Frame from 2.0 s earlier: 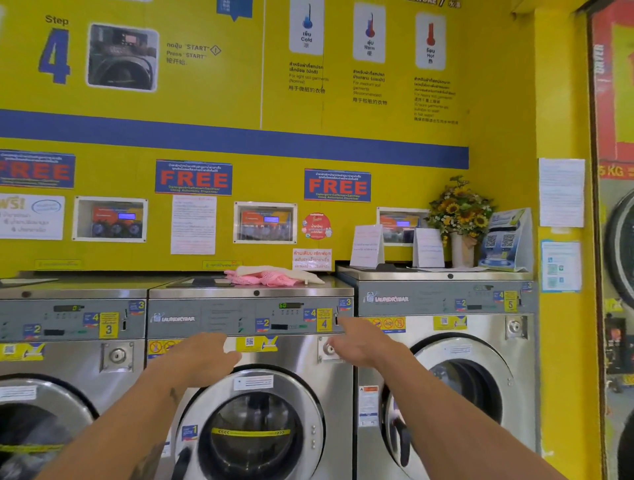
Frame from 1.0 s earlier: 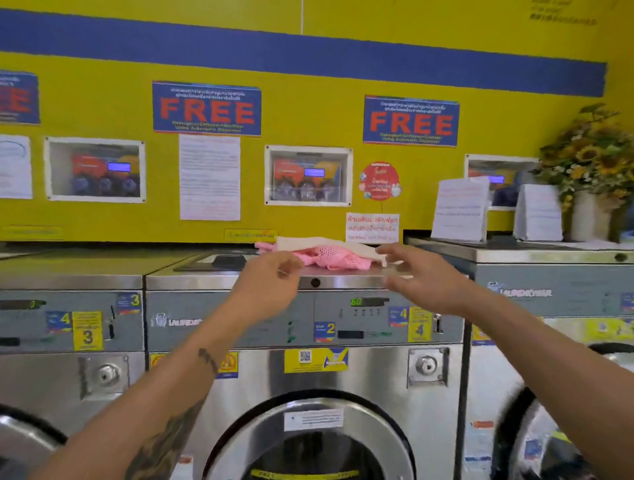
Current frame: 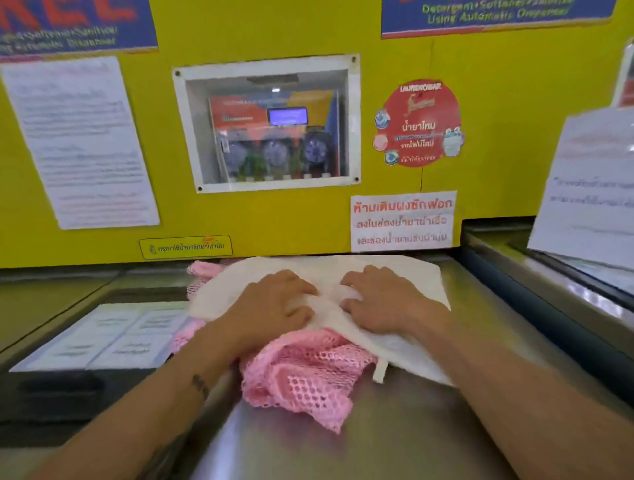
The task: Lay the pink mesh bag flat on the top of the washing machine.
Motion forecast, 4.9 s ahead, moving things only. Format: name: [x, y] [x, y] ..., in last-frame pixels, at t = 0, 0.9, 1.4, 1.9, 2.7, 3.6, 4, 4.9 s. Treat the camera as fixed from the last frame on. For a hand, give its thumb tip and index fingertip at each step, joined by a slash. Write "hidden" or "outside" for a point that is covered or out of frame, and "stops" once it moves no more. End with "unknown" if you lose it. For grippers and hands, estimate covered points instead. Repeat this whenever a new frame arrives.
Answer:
white mesh towel: [337, 297] [379, 390] [354, 358] [154, 404] stops
pink mesh laundry bag: [292, 366] [250, 323] [206, 306] [205, 316] [229, 292] [230, 298] [212, 298] [78, 370]
pink mesh laundry bag: hidden hidden hidden hidden [237, 312] [374, 299] [112, 315] [112, 315]
left hand: [313, 309]/[317, 296] [273, 328]/[293, 309] [231, 290]/[243, 267] [219, 276]/[208, 264] [225, 293]/[244, 275] [234, 309]/[246, 280] [208, 269]/[218, 252] [57, 284]/[106, 285]
right hand: [342, 298]/[342, 278] [371, 343]/[379, 310] [374, 307]/[384, 291] [214, 315]/[237, 268] [310, 310]/[310, 293] [384, 317]/[396, 294] [242, 297]/[259, 269] [211, 255]/[236, 257]

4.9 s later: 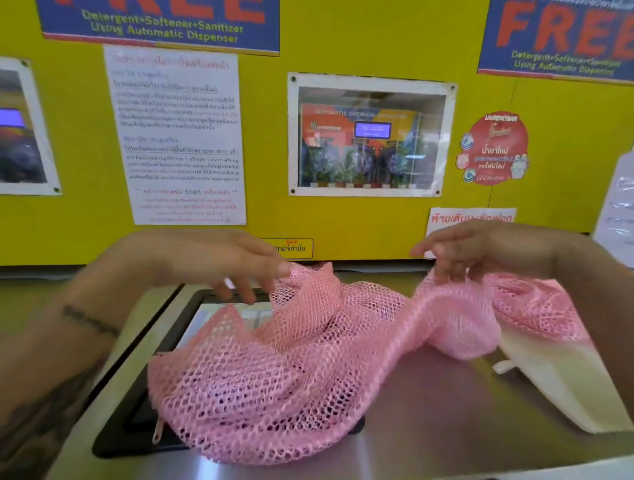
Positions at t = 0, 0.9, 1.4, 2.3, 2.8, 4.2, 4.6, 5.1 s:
pink mesh laundry bag: [307, 361] [318, 364] [293, 351] [273, 334] [269, 341] [260, 319] [303, 341] [292, 341]
left hand: [296, 275]/[299, 280] [353, 337]/[318, 310] [221, 277]/[248, 255] [262, 366]/[280, 318] [328, 344]/[358, 317] [351, 313]/[323, 335] [336, 308]/[336, 290] [278, 341]/[276, 314]
right hand: [425, 252]/[410, 256] [367, 291]/[344, 283] [374, 294]/[357, 284] [379, 327]/[366, 311] [382, 293]/[388, 299] [441, 277]/[428, 285] [395, 306]/[382, 285] [344, 342]/[343, 313]

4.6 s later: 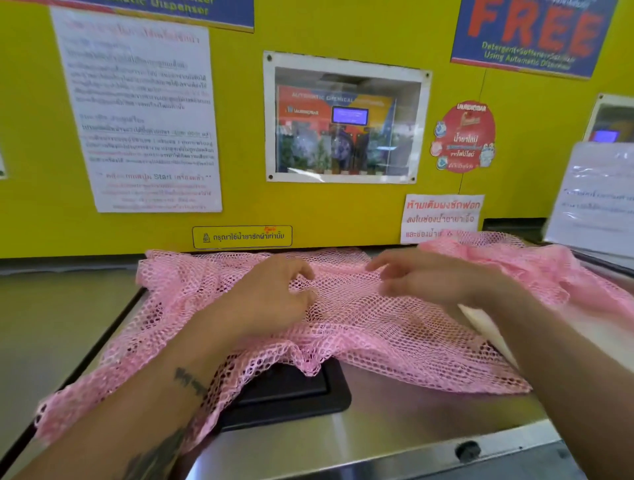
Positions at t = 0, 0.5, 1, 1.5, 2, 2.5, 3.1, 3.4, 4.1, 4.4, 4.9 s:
pink mesh laundry bag: [287, 327] [275, 327] [221, 339] [137, 378] [104, 439] [189, 399] [214, 352] [217, 359] [249, 377] [272, 383] [351, 381]
left hand: [320, 293]/[319, 275] [262, 328]/[258, 301] [113, 324]/[111, 321] [62, 340]/[76, 286] outside [60, 356]/[56, 335] [158, 286]/[165, 284] [97, 282]/[100, 271] [202, 314]/[185, 290] [229, 319]/[233, 287] [324, 318]/[291, 309]
right hand: [378, 288]/[364, 268] [328, 326]/[325, 299] [340, 345]/[332, 297] [172, 395]/[161, 401] [104, 361]/[85, 359] [191, 351]/[195, 305] [197, 304]/[213, 276] [199, 305]/[212, 276] [327, 296]/[339, 277] [329, 291]/[327, 269] [377, 327]/[342, 292]

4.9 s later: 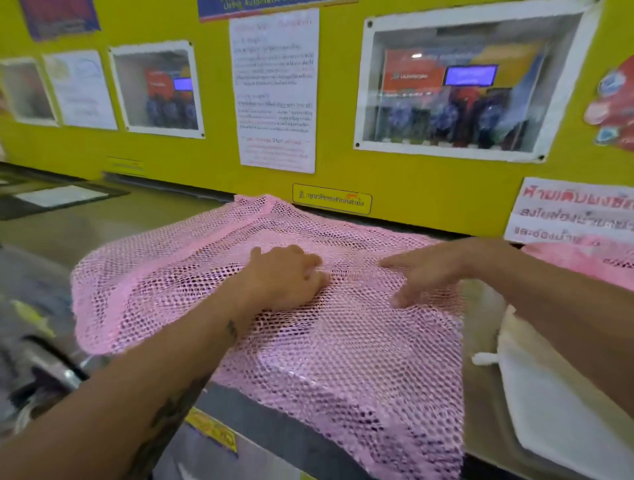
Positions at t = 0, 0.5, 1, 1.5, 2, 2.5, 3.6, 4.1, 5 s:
pink mesh laundry bag: [307, 317] [293, 317] [229, 286] [201, 278] [254, 283] [355, 283] stops
pink mesh laundry bag: [589, 265] [589, 265] [589, 265] [589, 265] [589, 265] [589, 265] [536, 294] [543, 294] [540, 331]
left hand: [330, 271]/[321, 259] [255, 257]/[250, 250] [178, 251]/[171, 240] [205, 232]/[202, 215] [249, 251]/[247, 239] [399, 229]/[393, 204] [436, 214]/[445, 215] [429, 274]/[429, 274] [432, 291]/[457, 289]
right hand: [387, 302]/[382, 264] [358, 283]/[367, 258] [217, 245]/[238, 226] [249, 241]/[260, 224] [321, 242]/[347, 232] [539, 218]/[529, 187] outside/[616, 207] outside [580, 300]/[561, 291]

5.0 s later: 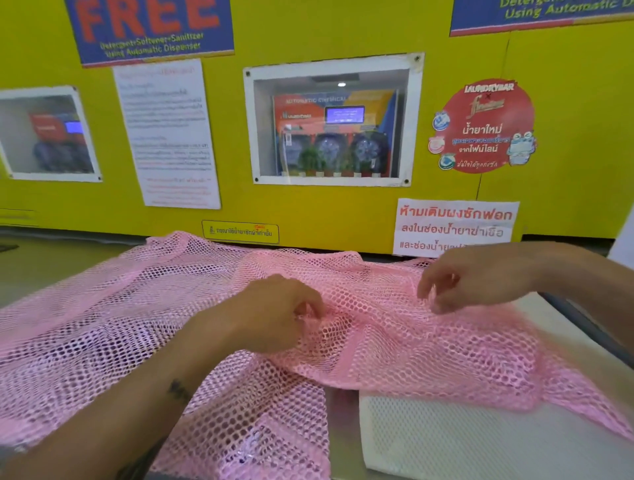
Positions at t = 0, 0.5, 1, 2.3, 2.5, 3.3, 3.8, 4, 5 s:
pink mesh laundry bag: [406, 336] [335, 374] [309, 360] [197, 304] [168, 310] [159, 327] [184, 351] [168, 343] [205, 344]
left hand: [306, 316]/[330, 310] [225, 323]/[231, 317] [212, 346]/[224, 322] [30, 232]/[76, 231] outside/[38, 238] [127, 294]/[126, 280] [184, 280]/[186, 258] [297, 308]/[284, 301] [357, 365]/[327, 335]
right hand: [421, 306]/[412, 299] [349, 301]/[330, 289] [267, 265]/[255, 255] [236, 160]/[237, 156] [202, 183]/[206, 177] [201, 273]/[213, 261] [311, 259]/[303, 245] [351, 266]/[336, 254] [352, 277]/[329, 271]

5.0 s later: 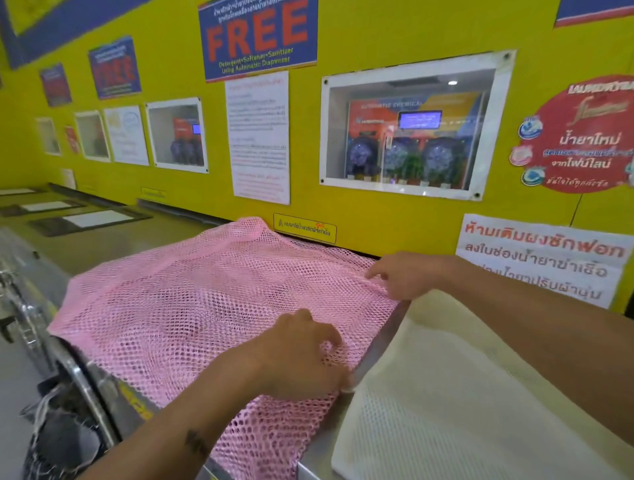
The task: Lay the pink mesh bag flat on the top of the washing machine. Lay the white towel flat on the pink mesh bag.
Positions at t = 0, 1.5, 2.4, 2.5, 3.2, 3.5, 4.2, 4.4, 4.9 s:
white mesh towel: [466, 411] [466, 411] [466, 411] [466, 411] [466, 411] [500, 422] [384, 386] [375, 388] [359, 390]
pink mesh laundry bag: [233, 317] [167, 274] [163, 279] [162, 278] stops
left hand: [358, 374]/[345, 338] [170, 287]/[172, 298] [191, 268]/[198, 253] [191, 269]/[198, 254] [323, 279]/[329, 263] [414, 387]/[402, 335] [315, 325]/[322, 306] [331, 327]/[334, 310] [307, 315]/[321, 299]
right hand: [393, 289]/[373, 278] [292, 212]/[276, 197] [222, 249]/[248, 244] [231, 244]/[255, 242] [408, 281]/[401, 262] [475, 331]/[469, 300] [431, 332]/[435, 303] [419, 343]/[426, 306] [420, 335]/[420, 301]

